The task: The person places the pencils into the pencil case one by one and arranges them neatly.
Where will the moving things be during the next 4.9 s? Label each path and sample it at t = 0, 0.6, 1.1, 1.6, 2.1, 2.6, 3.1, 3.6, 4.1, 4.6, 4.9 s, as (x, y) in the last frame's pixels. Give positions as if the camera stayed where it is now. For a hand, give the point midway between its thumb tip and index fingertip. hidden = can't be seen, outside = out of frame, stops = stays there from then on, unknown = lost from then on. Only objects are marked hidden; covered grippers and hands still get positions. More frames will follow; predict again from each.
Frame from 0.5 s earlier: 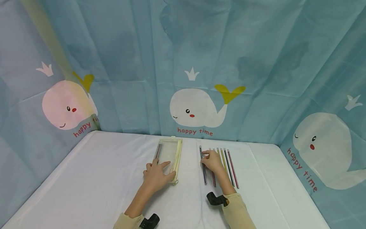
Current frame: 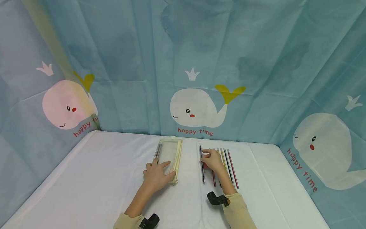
dark blue striped pencil: (202, 163) (198, 164) (193, 164) (188, 165) (185, 164) (182, 165) (180, 164) (177, 163) (162, 161) stops
right hand: (198, 156) (194, 156) (189, 157) (184, 158) (180, 157) (178, 157) (176, 156) (174, 156) (176, 156) (185, 155) (190, 153)

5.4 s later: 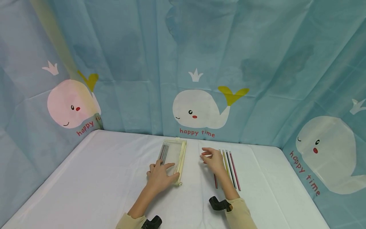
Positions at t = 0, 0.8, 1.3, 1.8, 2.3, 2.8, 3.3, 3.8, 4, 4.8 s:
red striped pencil: (214, 169) (214, 169) (214, 169) (212, 169) (209, 169) (209, 169) (210, 167) (209, 166) (209, 166) (203, 165)
right hand: (198, 154) (208, 153) (208, 157) (206, 160) (205, 162) (206, 162) (206, 160) (206, 158) (205, 158) (199, 157)

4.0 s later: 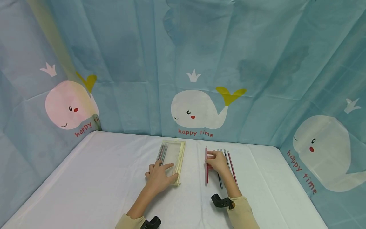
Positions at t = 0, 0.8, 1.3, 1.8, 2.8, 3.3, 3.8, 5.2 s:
red striped pencil: (207, 165) (201, 165) (198, 165) (195, 166) (188, 167) (184, 166) (181, 166) (164, 162)
right hand: (203, 158) (197, 157) (194, 158) (190, 159) (183, 160) (179, 158) stops

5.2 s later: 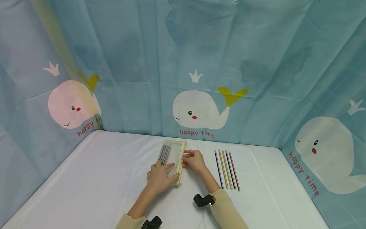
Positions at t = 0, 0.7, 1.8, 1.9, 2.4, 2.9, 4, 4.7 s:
dark blue striped pencil: (219, 170) (219, 170) (219, 170) (219, 170) (219, 170) (217, 170) (212, 169) (212, 168)
right hand: (179, 157) (193, 155) (208, 155) (209, 155) (213, 157) (212, 160) stops

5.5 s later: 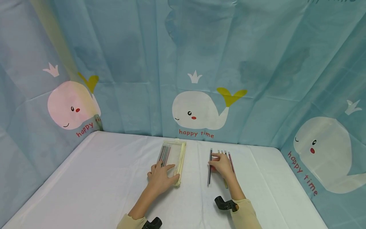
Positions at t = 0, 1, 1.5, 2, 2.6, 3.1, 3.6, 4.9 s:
dark blue striped pencil: (210, 167) (204, 167) (199, 168) (196, 169) (191, 168) (187, 166) (183, 165) (178, 165)
right hand: (208, 160) (201, 159) (195, 161) (191, 162) (186, 161) (182, 160) (179, 158) (176, 156)

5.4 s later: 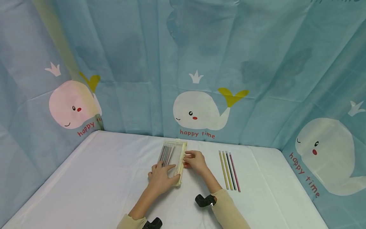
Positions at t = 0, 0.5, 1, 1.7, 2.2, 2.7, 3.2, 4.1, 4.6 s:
right hand: (180, 157) (188, 159) (194, 159) (203, 156) (209, 155) (215, 156) (215, 158) (212, 165) (213, 164)

